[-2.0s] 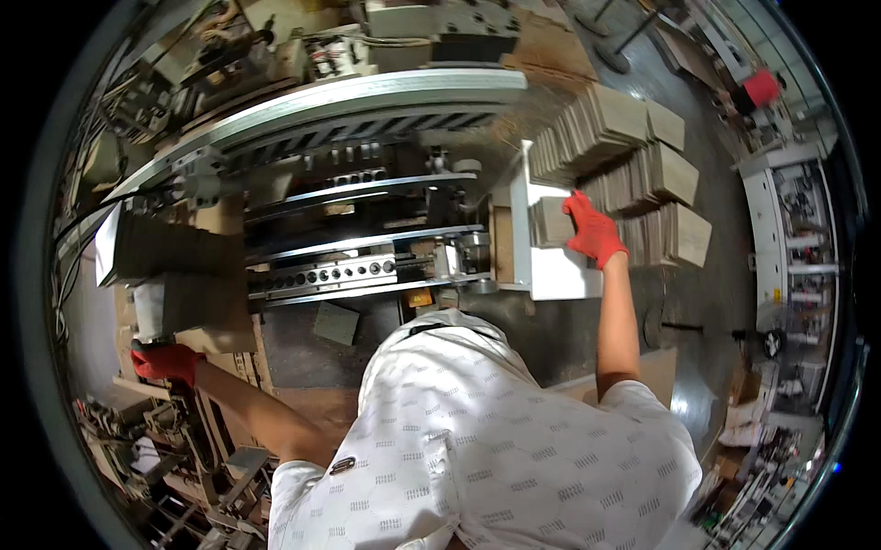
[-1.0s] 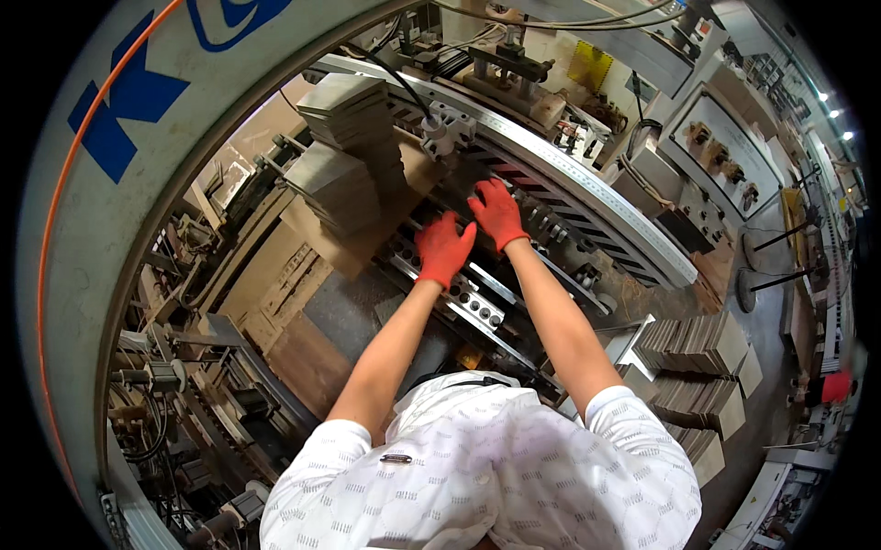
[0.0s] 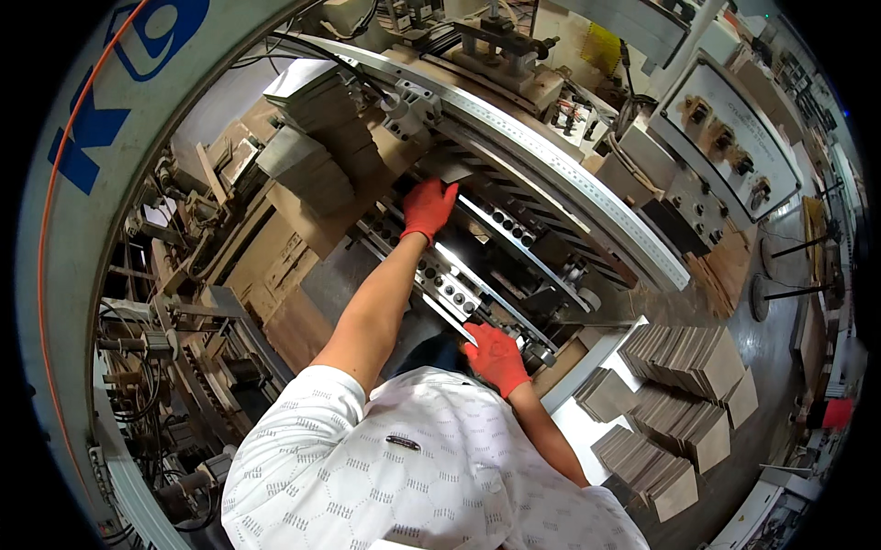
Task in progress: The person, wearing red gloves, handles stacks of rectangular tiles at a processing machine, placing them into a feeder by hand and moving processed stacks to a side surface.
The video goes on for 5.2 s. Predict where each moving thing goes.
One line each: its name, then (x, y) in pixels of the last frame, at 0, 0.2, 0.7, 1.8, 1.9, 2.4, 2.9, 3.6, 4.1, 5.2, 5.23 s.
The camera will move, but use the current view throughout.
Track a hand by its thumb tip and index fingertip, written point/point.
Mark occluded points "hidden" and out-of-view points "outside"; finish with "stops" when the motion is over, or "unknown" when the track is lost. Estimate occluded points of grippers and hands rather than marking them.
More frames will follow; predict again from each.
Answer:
grey rectangular tile: hidden hidden hidden hidden hidden hidden hidden hidden (450, 175) (293, 199) (277, 189)
left hand: (456, 187)/(440, 190) (455, 185)/(440, 189) (459, 186)/(448, 190) (461, 188)/(449, 191) (461, 188)/(449, 191) (460, 187)/(449, 191) (461, 186)/(449, 190) (457, 185)/(450, 188) (429, 166)/(429, 164) (263, 205)/(256, 195) (246, 199)/(241, 188)
right hand: (466, 346)/(467, 328) (468, 345)/(469, 327) (474, 345)/(476, 326) (476, 344)/(480, 327) (476, 345)/(480, 328) (475, 345)/(480, 328) (475, 345)/(480, 329) (467, 323)/(473, 313) (452, 190)/(456, 181) (440, 190)/(446, 185) (437, 196)/(442, 190)

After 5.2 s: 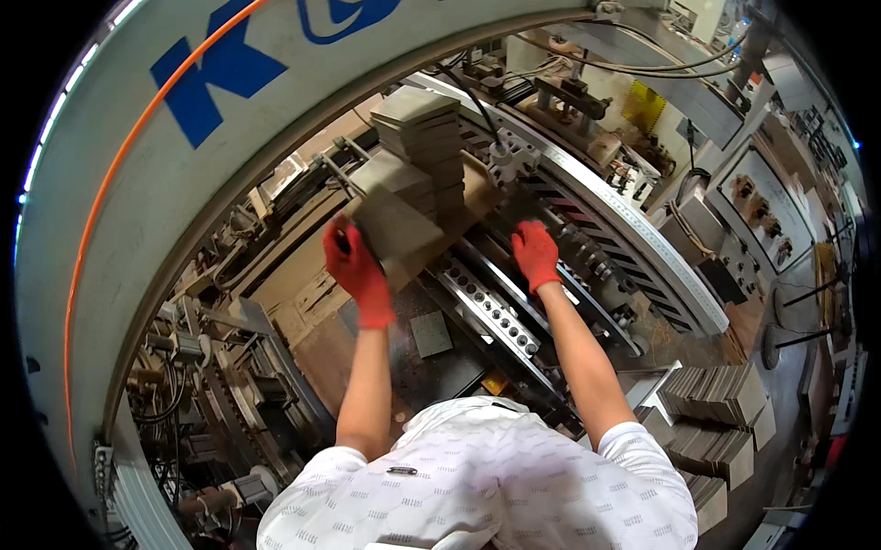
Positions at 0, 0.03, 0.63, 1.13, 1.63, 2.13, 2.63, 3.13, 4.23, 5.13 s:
grey rectangular tile: (390, 225) (374, 213) (349, 157) (381, 173) stops
grey rectangular tile: hidden hidden (658, 421) (612, 357) (521, 214) (514, 221) stops
left hand: (355, 226)/(347, 214) (338, 216)/(330, 204) (320, 156)/(331, 156) (380, 254)/(374, 246) (433, 285)/(432, 277) (519, 236)/(501, 234) (516, 231)/(497, 236) (516, 227)/(503, 228) (509, 231)/(499, 227) (508, 232)/(499, 230)
right hand: (512, 238)/(518, 233) (510, 243)/(515, 238) (629, 435)/(653, 415) (597, 382)/(625, 358) (514, 232)/(525, 217) (532, 330)/(542, 314) (518, 389)/(522, 377) (518, 382)/(522, 371) (519, 387)/(521, 375) (516, 389)/(520, 378)

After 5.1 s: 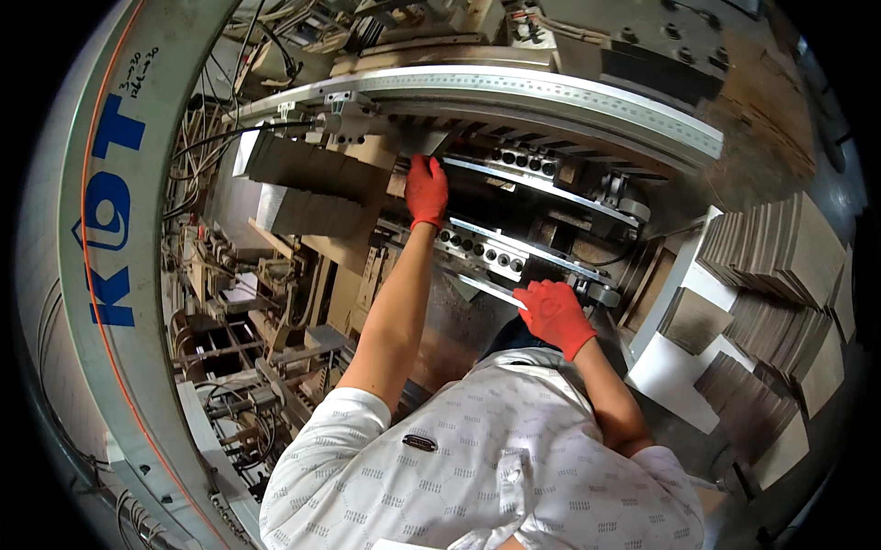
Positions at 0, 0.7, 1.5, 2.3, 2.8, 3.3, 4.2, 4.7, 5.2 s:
grey rectangular tile: hidden hidden hidden (388, 208) (279, 211) (286, 190) (266, 206) stops
grey rectangular tile: (425, 144) (430, 144) (419, 144) (429, 143) (382, 163) hidden hidden hidden hidden
grey rectangular tile: (697, 323) (697, 323) hidden hidden hidden (700, 322) (427, 138) stops
left hand: (435, 159)/(430, 161) (444, 157)/(440, 161) (415, 146)/(420, 136) (383, 219)/(379, 214) (264, 232)/(265, 225) (265, 208)/(273, 192) (434, 217)/(429, 208) (454, 149)/(442, 157) (457, 150)/(447, 161)
right hand: (521, 315)/(519, 301) (530, 309)/(524, 291) (429, 167)/(429, 154) (449, 149)/(449, 142) (531, 299)/(529, 285) (693, 348)/(711, 308) (440, 148)/(442, 134) (516, 264)/(516, 247) (530, 301)/(539, 304)

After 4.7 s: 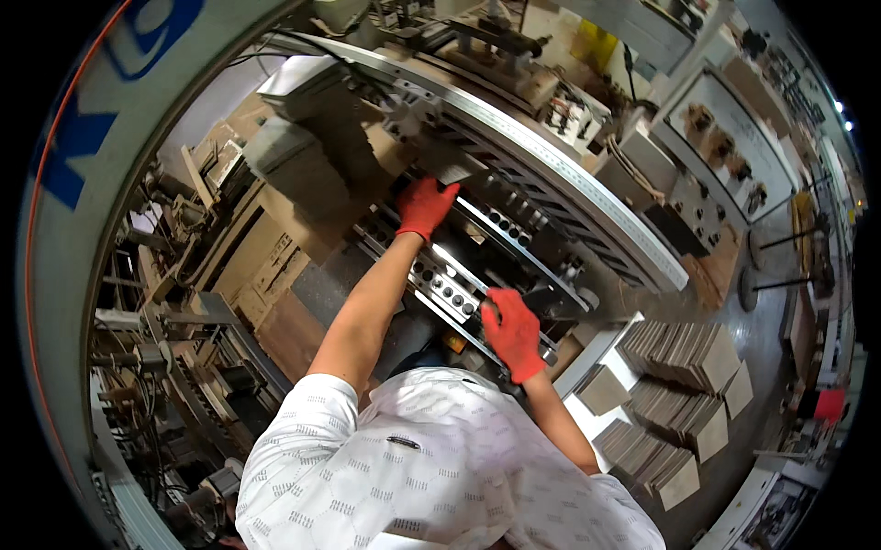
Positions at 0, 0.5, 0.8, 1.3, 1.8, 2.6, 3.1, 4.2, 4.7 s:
grey rectangular tile: (273, 147) (273, 147) (273, 147) (273, 147) (282, 141) (293, 143) (294, 139) (307, 132) (297, 137)
grey rectangular tile: (449, 168) (449, 169) (443, 171) (415, 178) stops
stack of grey tiles: (297, 170) (297, 170) (297, 170) (297, 170) (299, 168) (306, 168) (304, 167) (315, 164) (306, 165)
left hand: (458, 186)/(438, 186) (458, 188)/(441, 192) (463, 186)/(443, 192) (429, 194)/(409, 172) (305, 151)/(258, 133) (288, 163)/(242, 150) (247, 182)/(238, 157) (322, 174)/(258, 151) (310, 176)/(253, 155)
right hand: (486, 309)/(491, 295) (480, 343)/(484, 347) (481, 340)/(486, 345) (492, 337)/(495, 337) (496, 334)/(498, 336) (502, 332)/(506, 335) (502, 334)/(506, 335) (353, 158)/(350, 150) (346, 164)/(344, 149)

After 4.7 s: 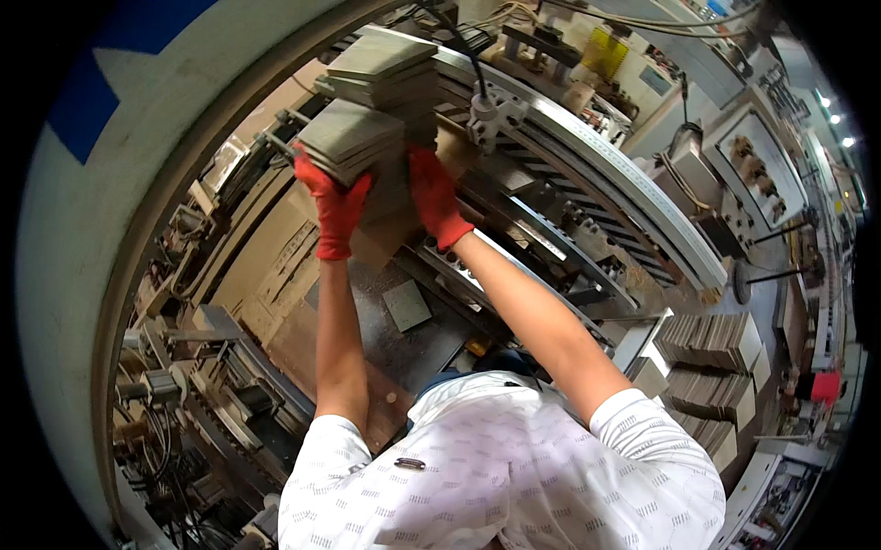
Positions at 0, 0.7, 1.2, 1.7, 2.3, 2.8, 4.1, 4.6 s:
grey rectangular tile: hidden hidden (465, 224) (321, 137) (290, 118) (330, 128) stops
grey rectangular tile: (648, 378) (648, 378) (648, 378) (648, 378) (638, 377) (549, 246) (493, 170) (493, 170)
left hand: (367, 173)/(301, 145) (470, 164)/(470, 157) (433, 230)/(426, 222) (269, 142)/(277, 133) (253, 130)/(262, 125) (430, 228)/(427, 214) (503, 189)/(477, 183) (504, 188)/(483, 183)
right hand: (411, 162)/(406, 146) (497, 193)/(508, 183) (498, 188)/(507, 180) (541, 303)/(545, 298) (631, 399)/(645, 371) (542, 274)/(565, 237) (545, 342)/(546, 335) (517, 355)/(523, 333)

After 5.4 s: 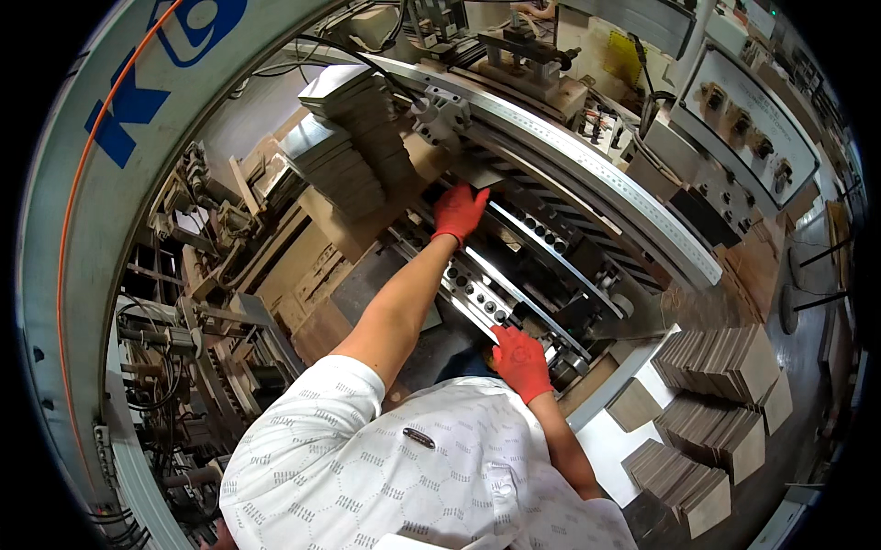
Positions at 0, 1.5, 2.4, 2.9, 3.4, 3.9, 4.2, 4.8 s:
grey rectangular tile: hidden hidden hidden hidden (485, 189) (302, 181) (317, 135) (299, 133)
grey rectangular tile: (475, 176) (475, 177) (476, 178) (484, 179) (490, 165) (477, 178) stops
left hand: (487, 191)/(470, 187) (488, 191)/(472, 187) (493, 192)/(476, 186) (467, 171)/(464, 166) (481, 193)/(477, 190) (269, 191)/(269, 181) (282, 139)/(291, 134) (277, 183)/(281, 179)
right hand: (495, 348)/(495, 332) (495, 352)/(494, 330) (501, 349)/(502, 330) (478, 218)/(481, 199) (491, 189)/(498, 181) (475, 211)/(480, 203) (527, 306)/(533, 295) (621, 423)/(643, 396)

